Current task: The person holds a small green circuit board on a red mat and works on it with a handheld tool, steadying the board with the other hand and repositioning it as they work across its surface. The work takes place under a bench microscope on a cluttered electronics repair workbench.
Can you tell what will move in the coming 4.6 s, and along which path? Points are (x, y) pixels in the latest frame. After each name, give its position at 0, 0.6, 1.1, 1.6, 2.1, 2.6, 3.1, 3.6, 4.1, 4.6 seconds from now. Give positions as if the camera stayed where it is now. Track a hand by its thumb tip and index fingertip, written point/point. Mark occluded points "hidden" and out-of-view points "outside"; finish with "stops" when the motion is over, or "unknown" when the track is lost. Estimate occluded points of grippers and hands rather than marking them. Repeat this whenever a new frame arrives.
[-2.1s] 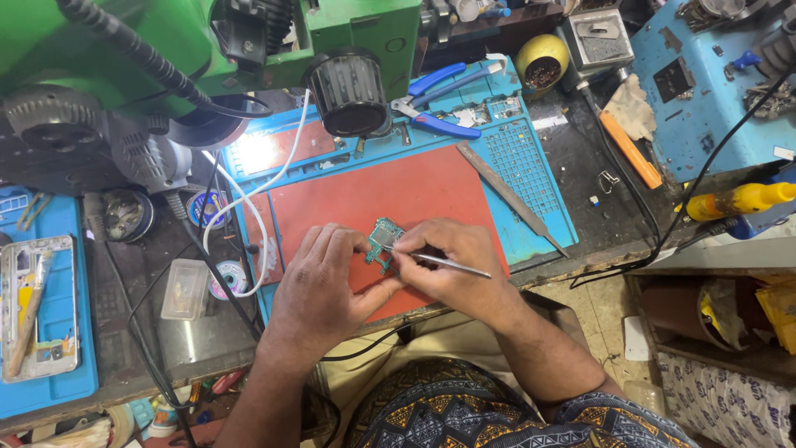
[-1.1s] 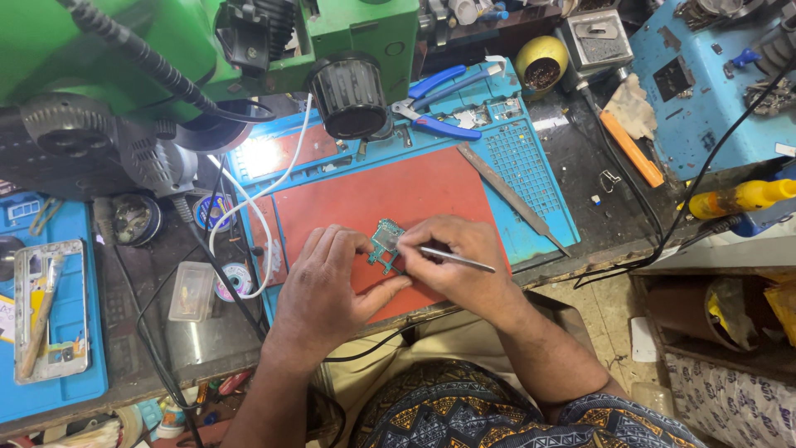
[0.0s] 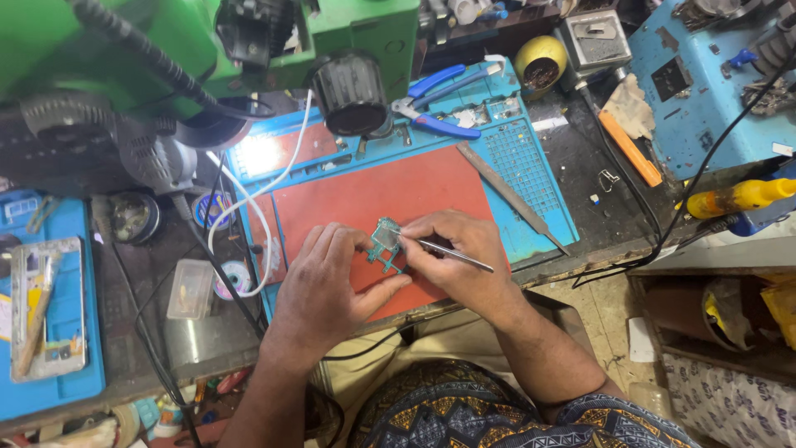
metal tweezers: (448, 251) (454, 252) (447, 261) (434, 264) (449, 261) (439, 266) (446, 261) (436, 269) (435, 266) (438, 260)

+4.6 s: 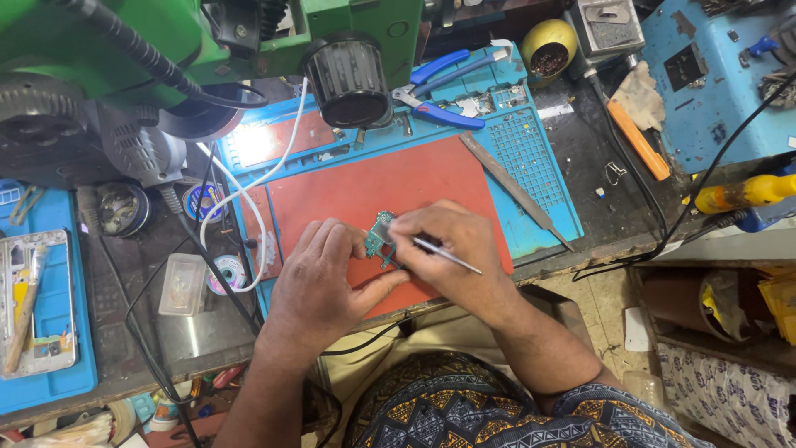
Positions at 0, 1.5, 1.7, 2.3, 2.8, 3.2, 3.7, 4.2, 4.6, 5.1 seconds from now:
metal tweezers: (438, 250) (435, 257) (438, 257) (441, 255) (436, 254) (479, 238) (482, 225) (458, 252) (459, 265) (467, 250)
left hand: (399, 282)/(358, 251) (402, 280)/(358, 251) (403, 280)/(358, 251) (405, 280)/(359, 252) (399, 282)/(357, 252) (401, 282)/(369, 225) (392, 266)/(354, 181) (382, 271)/(352, 182) (388, 267)/(360, 188) (372, 259)/(363, 191)
right hand: (395, 243)/(397, 228) (397, 241)/(396, 228) (399, 240)/(397, 227) (398, 240)/(396, 227) (397, 243)/(396, 229) (423, 217)/(427, 210) (437, 222)/(440, 204) (407, 248)/(413, 240) (410, 254)/(415, 248) (413, 246)/(417, 240)

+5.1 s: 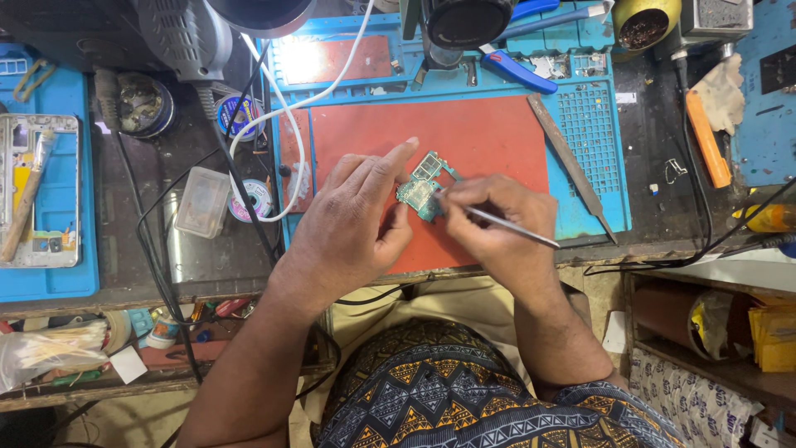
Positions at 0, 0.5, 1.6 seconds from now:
metal tweezers: (501, 221) (498, 222) (479, 226)
right hand: (445, 207)/(450, 202) (440, 208)/(449, 201) (429, 213)/(436, 203)

